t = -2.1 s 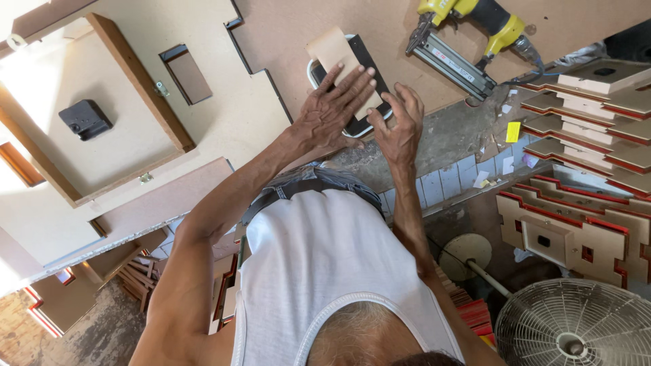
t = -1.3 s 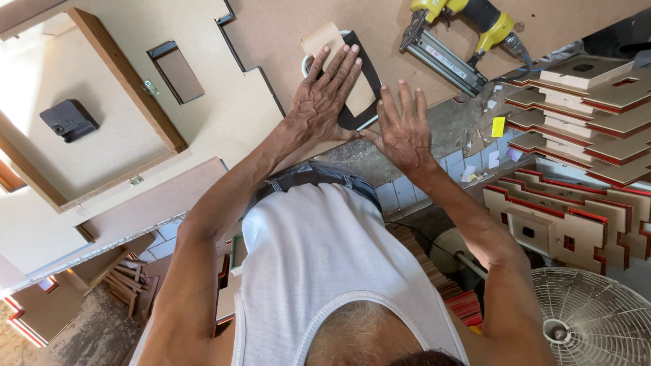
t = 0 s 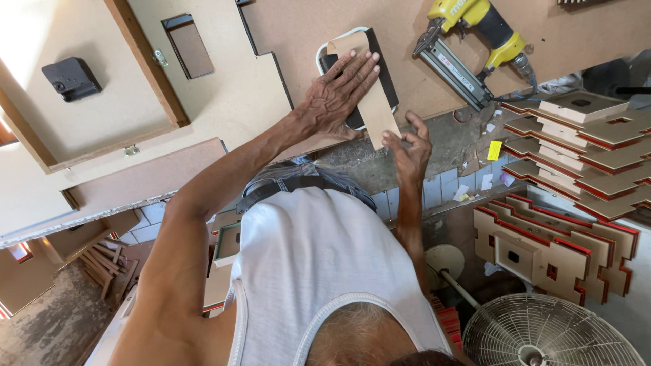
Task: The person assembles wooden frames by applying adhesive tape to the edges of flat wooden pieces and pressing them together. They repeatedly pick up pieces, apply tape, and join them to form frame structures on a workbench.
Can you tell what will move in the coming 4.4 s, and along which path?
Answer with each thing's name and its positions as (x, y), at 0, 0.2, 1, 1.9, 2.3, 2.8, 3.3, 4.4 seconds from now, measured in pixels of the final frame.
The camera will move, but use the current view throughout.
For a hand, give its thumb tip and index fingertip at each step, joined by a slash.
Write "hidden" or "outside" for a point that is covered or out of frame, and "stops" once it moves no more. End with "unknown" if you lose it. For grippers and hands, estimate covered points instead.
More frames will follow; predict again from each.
brown paper tape strip: (367, 91) (373, 105) (386, 118) (172, 173) (140, 140) (137, 140) (145, 138) (139, 139)
left hand: (364, 147)/(375, 68) (365, 141)/(377, 72) (389, 94)/(375, 49) (137, 183)/(133, 183) (81, 144)/(74, 142) stops
right hand: (385, 135)/(388, 140) (394, 162)/(396, 163) (412, 166)/(413, 168) (221, 158)/(232, 150) (204, 111)/(217, 107) (208, 109)/(222, 109) (216, 105)/(227, 107) (204, 106)/(223, 105)

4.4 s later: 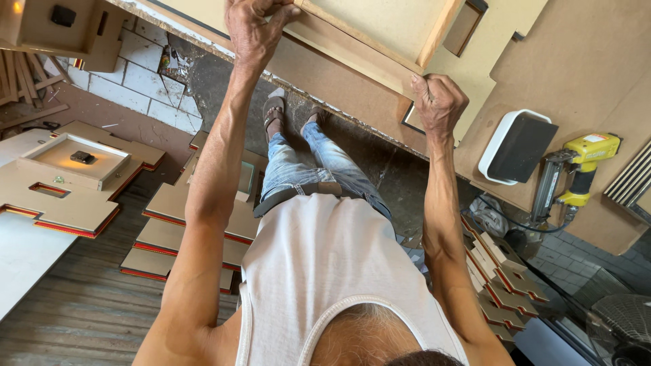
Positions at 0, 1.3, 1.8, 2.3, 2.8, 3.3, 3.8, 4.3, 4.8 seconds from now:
brown paper tape strip: (353, 49) hidden (354, 44) (335, 35) (349, 48) (358, 57) (349, 52) (345, 54) (343, 54)
right hand: (412, 73)/(421, 85) (413, 77)/(445, 54) (398, 62)/(413, 49) (344, 26)/(358, 12) (361, 45)/(377, 35) (370, 56)/(388, 45) (411, 80)/(416, 62) (356, 116)/(372, 72) (385, 124)/(402, 92)

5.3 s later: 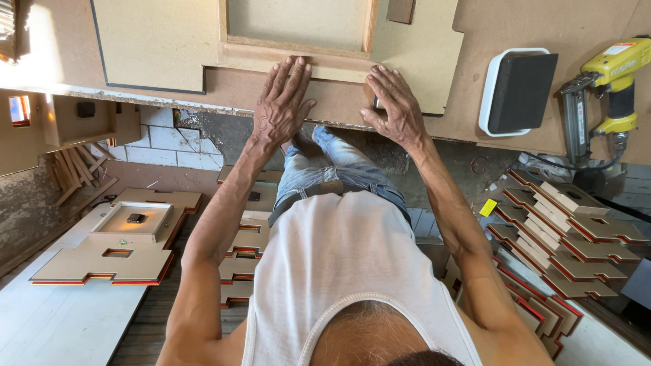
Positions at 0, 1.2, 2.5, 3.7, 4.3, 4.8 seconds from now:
left hand: (316, 101)/(308, 65) (365, 46)/(357, 28) (359, 65)/(356, 51) (338, 46)/(338, 26) (240, 43)/outside (293, 63)/outside
right hand: (361, 111)/(368, 78) (368, 73)/(375, 54) (363, 75)/(369, 32) (343, 103)/(367, 64) (384, 96)/(403, 66) (396, 73)/(428, 33)

